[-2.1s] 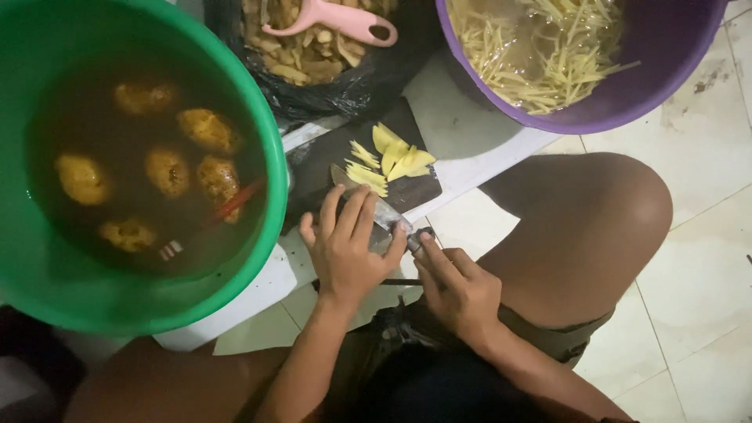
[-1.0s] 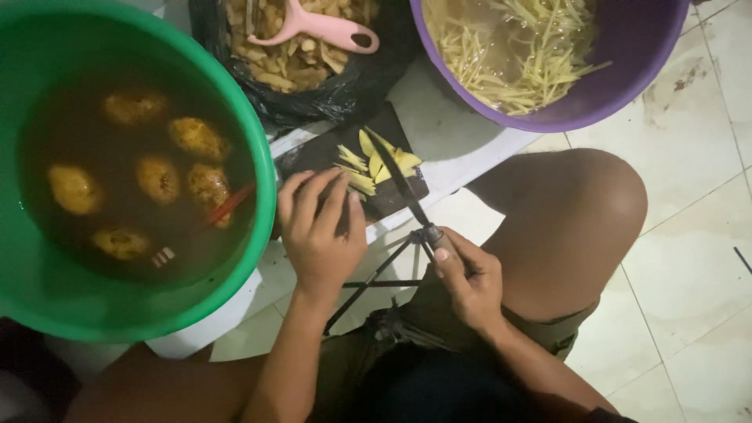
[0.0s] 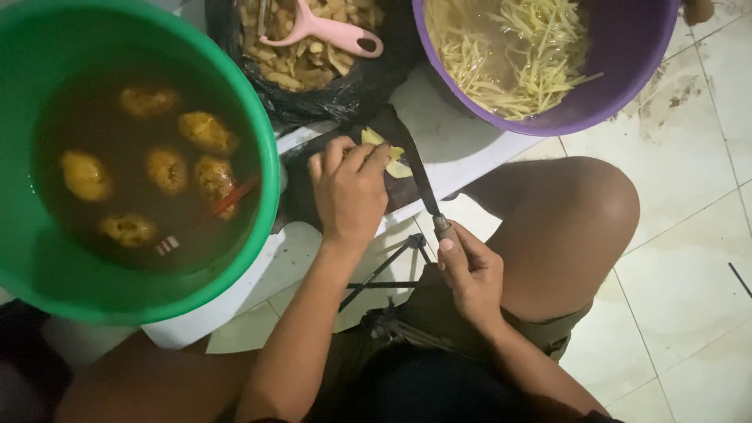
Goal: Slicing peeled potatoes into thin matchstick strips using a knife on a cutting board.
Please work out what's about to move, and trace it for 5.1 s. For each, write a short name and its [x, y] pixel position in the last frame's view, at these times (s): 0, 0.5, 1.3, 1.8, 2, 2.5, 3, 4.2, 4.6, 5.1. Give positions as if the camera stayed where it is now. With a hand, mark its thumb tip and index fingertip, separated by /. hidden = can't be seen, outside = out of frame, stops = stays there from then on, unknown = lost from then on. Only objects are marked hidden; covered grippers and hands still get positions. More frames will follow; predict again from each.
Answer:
kitchen knife: [428, 195] [379, 223] [379, 221] [386, 214] [382, 219] [379, 230] [372, 232] [380, 222] [371, 230] [370, 229]
small yellow potato slice: [371, 139] [359, 168] [341, 210] [340, 204] stops
left hand: [384, 160]/[390, 150] [315, 237]/[334, 208] [339, 221]/[331, 213] [338, 207]/[352, 199] [324, 193]/[339, 190] [342, 206]/[341, 205] [339, 211]/[341, 204] stops
right hand: [447, 244]/[443, 217] [409, 261]/[407, 239] [412, 260]/[407, 240] [418, 257]/[414, 236] [415, 260]/[411, 240] [406, 271]/[406, 245] [405, 274]/[404, 251] [408, 265]/[407, 239] [409, 273]/[410, 247] [407, 271]/[407, 246]

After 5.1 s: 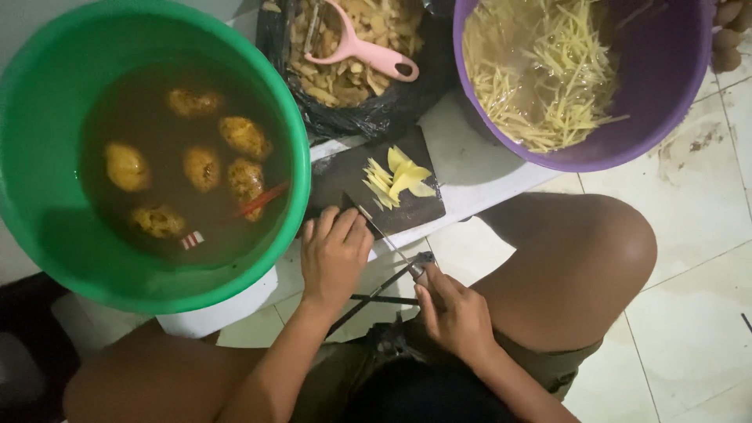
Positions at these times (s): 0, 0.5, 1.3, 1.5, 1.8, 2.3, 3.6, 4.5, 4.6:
small yellow potato slice: [363, 213] [364, 213] [363, 211] [363, 212] [363, 213] [362, 215] hidden [373, 204] [376, 201]
left hand: [362, 225]/[361, 218] [361, 226]/[359, 218] [363, 228]/[357, 218] [360, 225]/[358, 217] [362, 227]/[358, 219] [361, 229]/[359, 217] [359, 226]/[357, 221] [383, 233]/[377, 207] [392, 239]/[380, 209]

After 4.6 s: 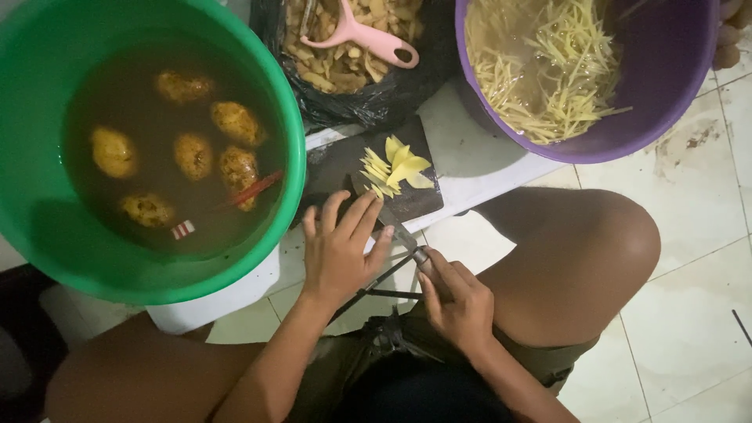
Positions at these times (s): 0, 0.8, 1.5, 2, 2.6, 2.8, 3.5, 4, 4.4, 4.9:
left hand: [388, 230]/[377, 199] [406, 171]/[414, 163] [352, 202]/[356, 199] [360, 214]/[362, 211] [358, 207]/[359, 201] [359, 208]/[359, 202] [359, 210]/[358, 203] [356, 208]/[357, 199] [351, 213]/[359, 204] [351, 213]/[358, 203]

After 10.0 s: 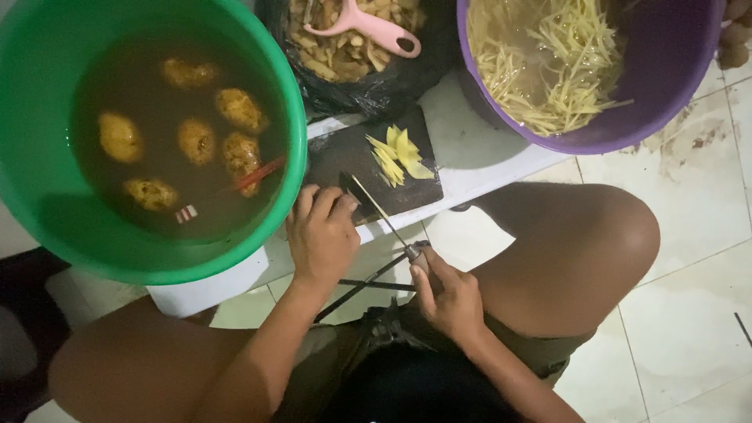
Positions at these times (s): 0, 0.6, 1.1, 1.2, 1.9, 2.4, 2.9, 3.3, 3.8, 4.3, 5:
kitchen knife: [389, 222] [381, 228] [401, 211] [399, 213] [397, 216] [412, 210] [443, 198] [438, 196] [433, 207] [435, 207] [392, 219]
large yellow potato slice: [369, 196] [361, 203] [380, 181] [375, 181] stops
narrow yellow potato slice: hidden hidden hidden hidden hidden hidden hidden hidden [396, 198] [381, 201] [350, 195]
left hand: [351, 201]/[351, 201] [344, 207]/[347, 202] [346, 200]/[346, 201] [352, 200]/[350, 196] [410, 234]/[387, 194] [372, 202]/[380, 171] [386, 156]/[403, 126] [398, 158]/[400, 137] [389, 196]/[402, 161] [377, 201]/[390, 171] [338, 191]/[346, 179]
right hand: [414, 268]/[417, 246] [407, 275]/[412, 253] [423, 262]/[424, 236] [422, 258]/[426, 232] [421, 259]/[427, 234] [436, 261]/[440, 237] [463, 246]/[453, 227] [460, 245]/[450, 226] [455, 249]/[442, 229] [457, 249]/[444, 229] [422, 262]/[422, 243]

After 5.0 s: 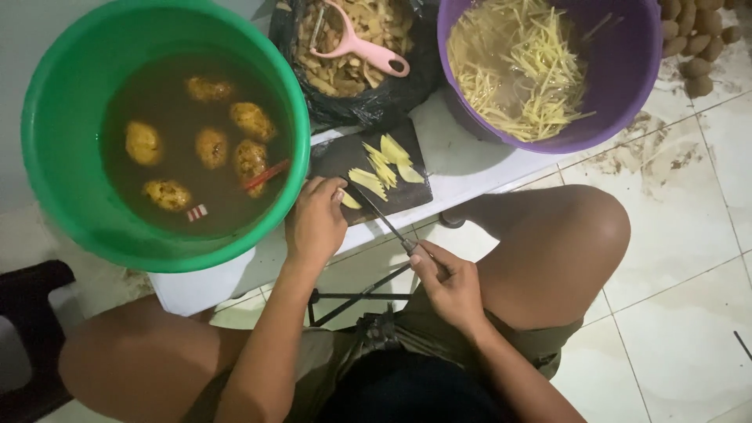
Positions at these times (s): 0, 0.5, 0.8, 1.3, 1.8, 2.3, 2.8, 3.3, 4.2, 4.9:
left hand: [338, 196]/[346, 186] [345, 194]/[349, 181] [354, 212]/[349, 201] [358, 214]/[357, 203] [355, 212]/[356, 199] [353, 211]/[357, 201] [358, 207]/[357, 200] [355, 208]/[356, 202] [359, 206]/[356, 200] [352, 207]/[354, 202]

